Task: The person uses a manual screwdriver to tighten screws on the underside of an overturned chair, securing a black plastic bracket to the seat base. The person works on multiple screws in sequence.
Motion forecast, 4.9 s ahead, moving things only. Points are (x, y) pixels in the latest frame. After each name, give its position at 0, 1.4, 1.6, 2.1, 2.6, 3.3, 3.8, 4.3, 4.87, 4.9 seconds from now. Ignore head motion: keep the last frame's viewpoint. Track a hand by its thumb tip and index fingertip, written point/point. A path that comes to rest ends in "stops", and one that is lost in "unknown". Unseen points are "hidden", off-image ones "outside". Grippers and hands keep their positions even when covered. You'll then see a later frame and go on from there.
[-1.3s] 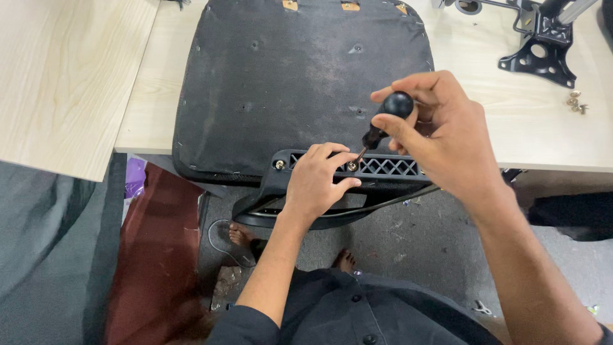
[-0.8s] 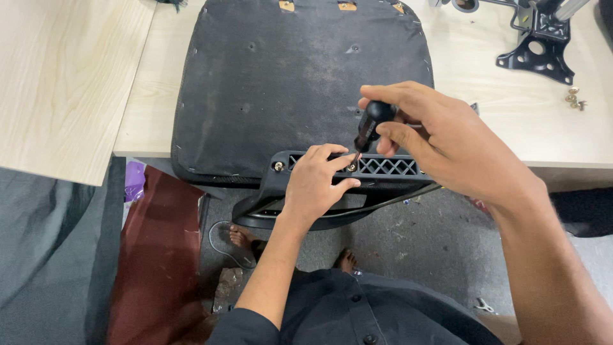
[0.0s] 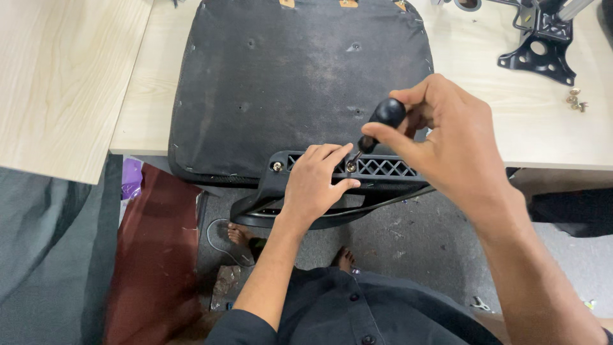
black-handled screwdriver: (379, 125) (376, 126) (377, 127) (372, 129) (369, 133) (382, 120) (387, 124) (391, 125) (387, 121) (388, 121)
left hand: (359, 185)/(348, 146) (356, 186)/(344, 151) (359, 182)/(349, 155) (360, 167)/(354, 163) (362, 166)/(353, 163) (396, 156)/(383, 123) (411, 135)/(401, 141) (404, 141)/(399, 137) (407, 142)/(398, 147) (406, 143)/(396, 148)
right hand: (369, 127)/(399, 105) (385, 133)/(377, 100) (372, 135)/(384, 98) (389, 136)/(372, 107) (368, 150)/(366, 119) (382, 131)/(387, 94) (380, 133)/(393, 96) (402, 136)/(391, 104) (385, 135)/(388, 97) (384, 134)/(388, 96)

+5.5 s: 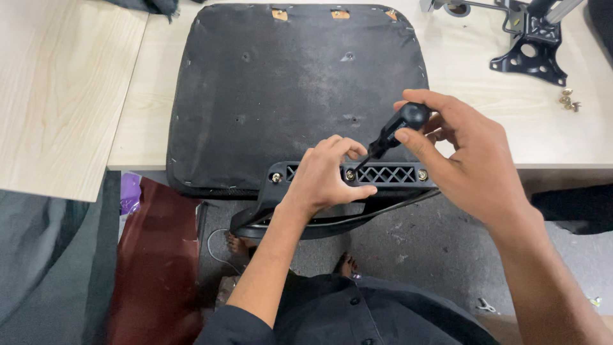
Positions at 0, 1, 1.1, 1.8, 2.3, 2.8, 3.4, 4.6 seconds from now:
black-handled screwdriver: (395, 130) (373, 130) (372, 131) (374, 132) (377, 131) (368, 138) (282, 133) (245, 144)
left hand: (372, 189)/(360, 156) (375, 173)/(361, 141) (388, 173)/(378, 141) (396, 152)/(392, 147) (395, 153)/(382, 158) (379, 165)/(373, 147) (277, 178)/(272, 171) (278, 176)/(272, 169)
right hand: (400, 135)/(405, 95) (386, 140)/(379, 102) (381, 141)/(371, 101) (371, 145)/(374, 105) (369, 144)/(381, 103) (368, 154)/(371, 114) (294, 133)/(289, 92) (269, 137)/(229, 127)

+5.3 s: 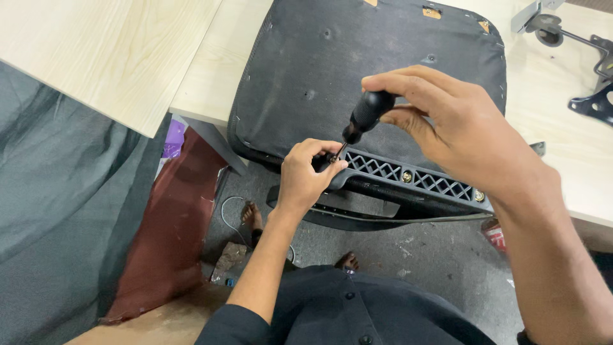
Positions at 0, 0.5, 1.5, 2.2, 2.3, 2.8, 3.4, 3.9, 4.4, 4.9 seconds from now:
black-handled screwdriver: (364, 116) (369, 111) (365, 116) (356, 121) (350, 124) (357, 118) (364, 119) (364, 119) (375, 114) (345, 133)
left hand: (345, 164)/(338, 147) (335, 165)/(317, 167) (327, 162)/(294, 180) (328, 163)/(300, 185) (328, 163)/(299, 185) (329, 164)/(296, 183) stops
right hand: (387, 118)/(371, 85) (373, 111)/(381, 76) (362, 123)/(360, 69) (360, 129)/(352, 95) (363, 130)/(342, 100) (353, 125)/(370, 94) (366, 125)/(381, 93) (384, 117)/(364, 87) (375, 114)/(401, 86) (359, 141)/(341, 111)

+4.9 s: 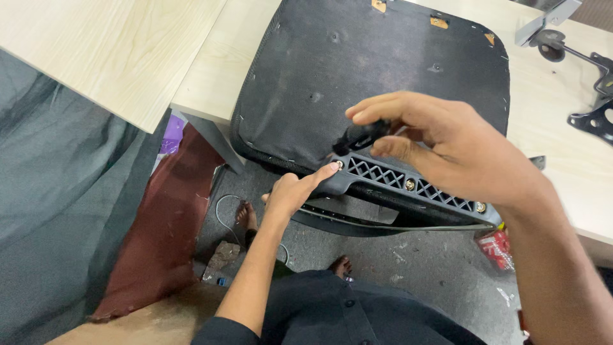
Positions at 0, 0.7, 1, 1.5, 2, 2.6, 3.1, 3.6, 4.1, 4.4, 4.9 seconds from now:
black-handled screwdriver: (358, 138) (496, 139) (506, 153) (498, 155) (497, 159) (506, 165) (500, 160) (490, 169) (501, 169) (490, 169) (501, 162)
left hand: (334, 169)/(295, 183) (346, 176)/(318, 170) (416, 195)/(412, 173) (423, 186)/(420, 183) (422, 188)/(421, 184) (424, 209)/(424, 171) (428, 190)/(423, 184) (429, 194)/(424, 186) (426, 195)/(419, 188) (425, 197)/(415, 188) (424, 197)/(409, 187)
right hand: (372, 147)/(355, 116) (534, 119)/(549, 88) (537, 148)/(552, 119) (524, 153)/(525, 124) (519, 163)/(515, 128) (501, 159)/(530, 133) (488, 160)/(521, 132) (483, 178)/(491, 146) (493, 165)/(527, 131) (483, 176)/(497, 139) (503, 168)/(537, 128)

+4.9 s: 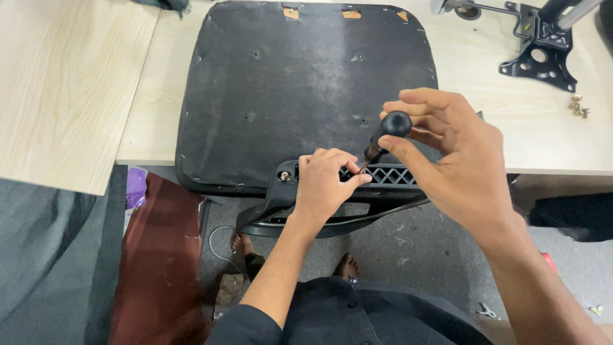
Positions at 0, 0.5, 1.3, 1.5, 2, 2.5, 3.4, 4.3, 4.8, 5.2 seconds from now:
black-handled screwdriver: (385, 136) (390, 135) (538, 150) (532, 151) (519, 146) (518, 154) (522, 145) (313, 133) (285, 133) (263, 136)
left hand: (369, 180)/(354, 174) (372, 182)/(358, 175) (438, 191)/(438, 174) (440, 185)/(439, 179) (440, 182)/(439, 177) (441, 203)/(440, 168) (432, 203)/(437, 168) (296, 197)/(283, 162) (287, 175)/(283, 168) (285, 177)/(280, 172)
right hand: (388, 141)/(404, 96) (403, 141)/(401, 106) (550, 146)/(586, 119) (542, 151)/(573, 124) (507, 143)/(542, 121) (517, 156)/(538, 133) (531, 140)/(552, 114) (321, 125)/(331, 96) (292, 132)/(290, 100) (277, 134)/(256, 107)

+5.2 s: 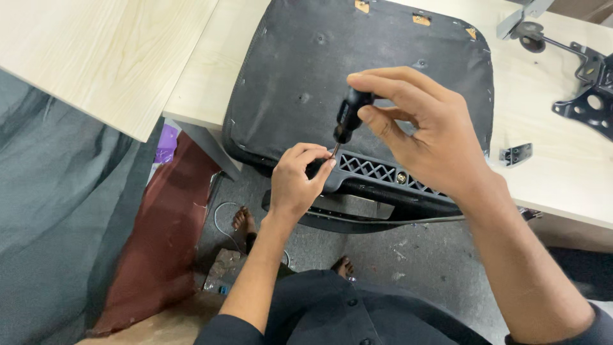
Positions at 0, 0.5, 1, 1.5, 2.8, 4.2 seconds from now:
black-handled screwdriver: (350, 114) (355, 116) (369, 113) (349, 114) (344, 122) (350, 118)
left hand: (332, 163)/(328, 157) (338, 164)/(329, 157) (337, 167)/(332, 159) (337, 169)/(330, 154) (338, 169)/(336, 144) (331, 164)/(328, 156)
right hand: (362, 115)/(353, 84) (362, 116)/(353, 86) (354, 117)/(367, 85) (338, 121)/(359, 94) (350, 136)/(355, 100) (350, 131)/(365, 101)

